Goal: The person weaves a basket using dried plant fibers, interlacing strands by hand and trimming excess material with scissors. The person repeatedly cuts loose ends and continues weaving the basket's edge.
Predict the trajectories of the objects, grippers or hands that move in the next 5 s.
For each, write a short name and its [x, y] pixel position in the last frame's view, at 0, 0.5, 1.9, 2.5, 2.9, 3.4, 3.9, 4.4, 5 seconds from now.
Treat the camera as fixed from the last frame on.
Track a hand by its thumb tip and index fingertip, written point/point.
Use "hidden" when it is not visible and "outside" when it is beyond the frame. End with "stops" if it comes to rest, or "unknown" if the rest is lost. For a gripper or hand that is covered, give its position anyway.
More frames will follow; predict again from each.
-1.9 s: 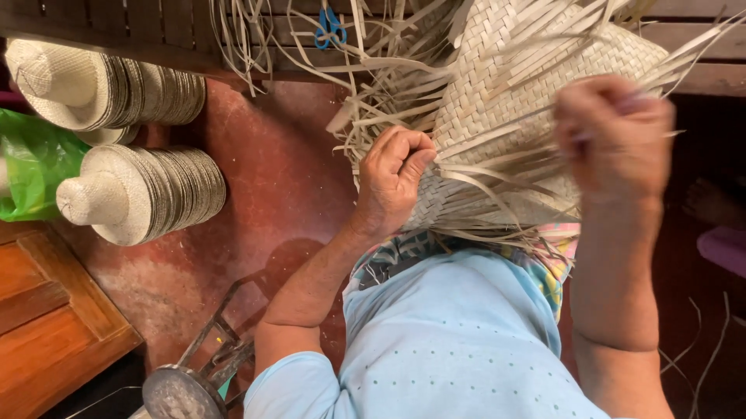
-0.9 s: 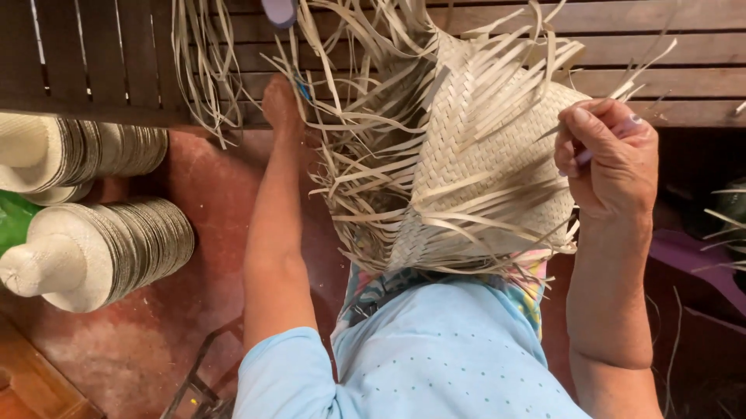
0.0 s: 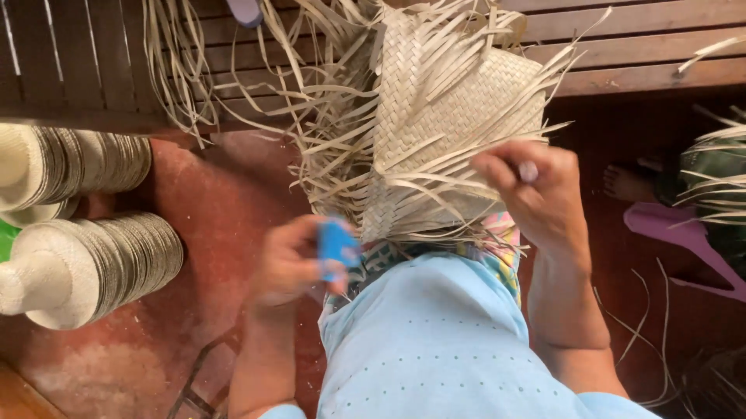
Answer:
blue-handled scissors: [335, 235] [434, 262] [439, 161] [457, 156] [293, 96] [224, 82] [250, 58] [250, 66] [250, 66]
small awl with pale purple handle: [528, 172] [477, 206] [558, 129] [565, 127] [547, 48] [536, 1] [559, 72] [427, 169] [445, 188]
thin dried fiber strand: hidden hidden [587, 63] [599, 60] [545, 1] outside outside outside hidden
left hand: [338, 267]/[338, 227] [436, 302]/[459, 267] [371, 159]/[379, 176] [371, 153]/[381, 179] [295, 160]/[282, 119] [238, 112]/[230, 102] [252, 76]/[239, 72] [238, 88]/[238, 80] [382, 174]/[377, 163]
right hand: [465, 165]/[467, 154] [430, 233]/[438, 232] [502, 117]/[509, 130] [516, 111]/[522, 129] unknown

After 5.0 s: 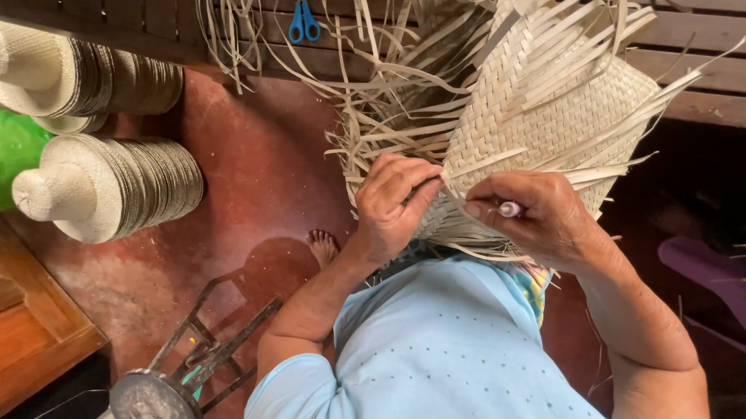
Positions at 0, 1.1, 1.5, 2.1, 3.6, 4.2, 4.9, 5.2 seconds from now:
woven palm fiber basket: [501, 116] [502, 110] [504, 110] [509, 102] [516, 107] stops
small awl with pale purple handle: [509, 209] [506, 179] [505, 168] [505, 161] [503, 165] [502, 161] stops
left hand: [442, 179]/[441, 167] [440, 167]/[424, 159] [442, 170]/[423, 162] [441, 173]/[426, 161] [459, 192]/[455, 186] [443, 177]/[432, 184] stops
right hand: [476, 207]/[471, 203] [483, 170]/[465, 164] [482, 165]/[469, 167] [479, 164]/[466, 176] [471, 176]/[470, 172] [476, 175]/[472, 172] [485, 169]/[478, 163] [484, 167]/[478, 160]

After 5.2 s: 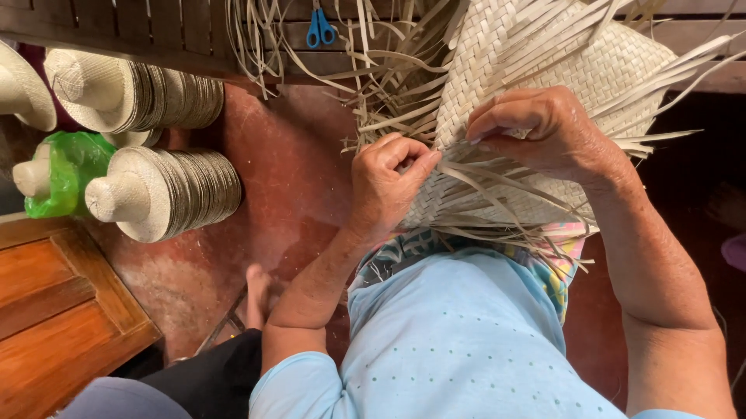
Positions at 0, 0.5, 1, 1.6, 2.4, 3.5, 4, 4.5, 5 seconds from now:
woven palm fiber basket: [511, 81] [506, 83] [505, 82] [497, 82] [506, 95] [493, 92] stops
blue-handled scissors: [318, 16] [318, 16] [318, 16] [318, 16] [318, 16] [305, 28] [394, 167] [420, 192] [390, 169]
small awl with pale purple handle: [495, 134] [491, 135] [485, 137] [489, 143] [495, 151] [451, 138] [451, 152] [467, 159] [476, 158]
left hand: [438, 153]/[427, 161] [434, 154]/[426, 159] [429, 148]/[425, 155] [426, 141]/[424, 144] [421, 155]/[413, 142] [306, 33]/[298, 34] [384, 210]/[396, 178] [399, 250]/[423, 209] [390, 221]/[384, 163]
right hand: [477, 145]/[468, 137] [475, 148]/[465, 139] [478, 139]/[468, 139] [485, 119]/[473, 105] [434, 151]/[443, 136] [408, 146]/[405, 117] [406, 159]/[399, 129] [422, 170]/[422, 157] [424, 153]/[424, 144]

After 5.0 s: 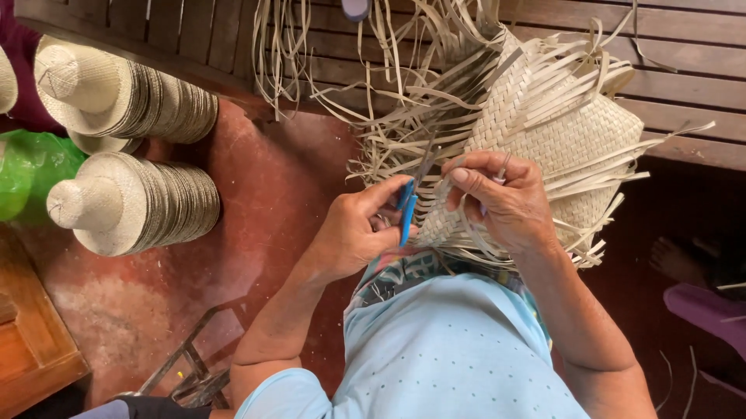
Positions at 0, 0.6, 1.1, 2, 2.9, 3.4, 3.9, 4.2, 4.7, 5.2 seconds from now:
blue-handled scissors: [413, 189] [434, 196] [437, 198] [439, 197] [335, 60] [339, 55] stops
small awl with pale purple handle: [498, 182] [507, 191] [509, 192] [504, 193] [542, 175] [530, 181] [504, 218] [506, 211] [520, 207] [525, 206]
left hand: [414, 234]/[412, 181] [404, 234]/[394, 214] [404, 233]/[396, 216] [409, 222]/[420, 202] [331, 73]/[329, 73] [396, 95]/[402, 98] [440, 186]/[457, 167] [444, 168]/[441, 158] [447, 181]/[443, 160] [456, 192]/[456, 180]
right hand: [451, 174]/[451, 167] [460, 180]/[460, 179] [463, 181]/[463, 180] [460, 181]/[462, 183] [504, 161]/[502, 164] [485, 169]/[487, 171] [473, 212]/[482, 201] [483, 207]/[485, 201] [486, 209]/[484, 205] [490, 210]/[492, 200]

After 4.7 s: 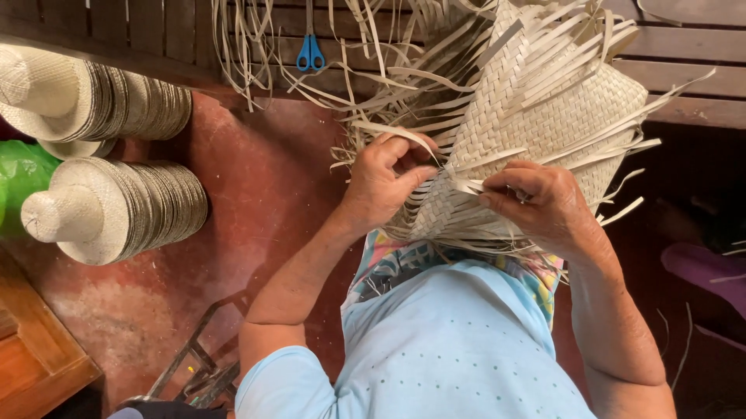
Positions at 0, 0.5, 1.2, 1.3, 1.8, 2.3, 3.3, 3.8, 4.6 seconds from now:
small awl with pale purple handle: [519, 194] [525, 195] [532, 179] [535, 187] [545, 179] [542, 208] hidden hidden hidden
left hand: [439, 172]/[433, 150] [450, 184]/[449, 171] [462, 174]/[469, 160] [468, 177]/[475, 162] [456, 167]/[463, 164] [469, 196]/[485, 163] [449, 168]/[436, 177] [440, 166]/[429, 179] [412, 148]/[424, 145]
right hand: [483, 198]/[481, 194] [487, 200]/[490, 190] [496, 168]/[493, 169] [491, 175]/[489, 175] [478, 179]/[488, 169] [491, 181]/[505, 188] [473, 191]/[474, 184] [468, 195]/[468, 189] [501, 164]/[502, 163]

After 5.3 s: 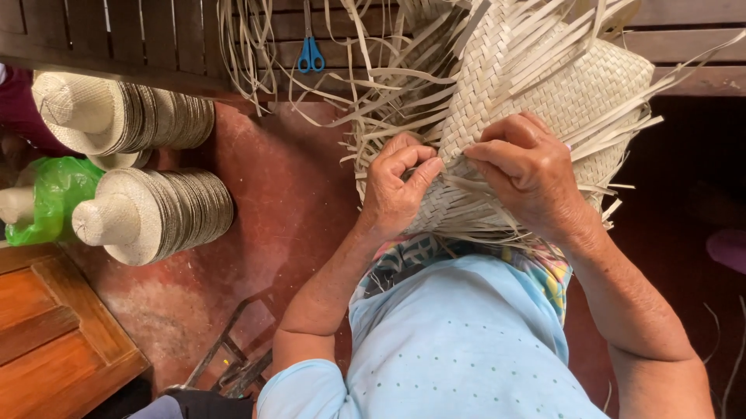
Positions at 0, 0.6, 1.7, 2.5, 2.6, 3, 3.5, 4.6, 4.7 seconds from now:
left hand: [440, 157]/[439, 162] [440, 162]/[441, 166] [438, 177]/[428, 175] [434, 171]/[422, 183] [434, 169]/[423, 179] [434, 160]/[424, 164] [435, 161]/[427, 163] [428, 147]/[424, 154] [414, 136]/[422, 144]
right hand: [472, 151]/[470, 157] [464, 157]/[464, 164] [458, 164]/[449, 157] [462, 164]/[448, 155] [464, 163]/[448, 154] [458, 190]/[459, 163] [465, 176]/[457, 176] [462, 180]/[458, 175] [466, 162]/[463, 163]

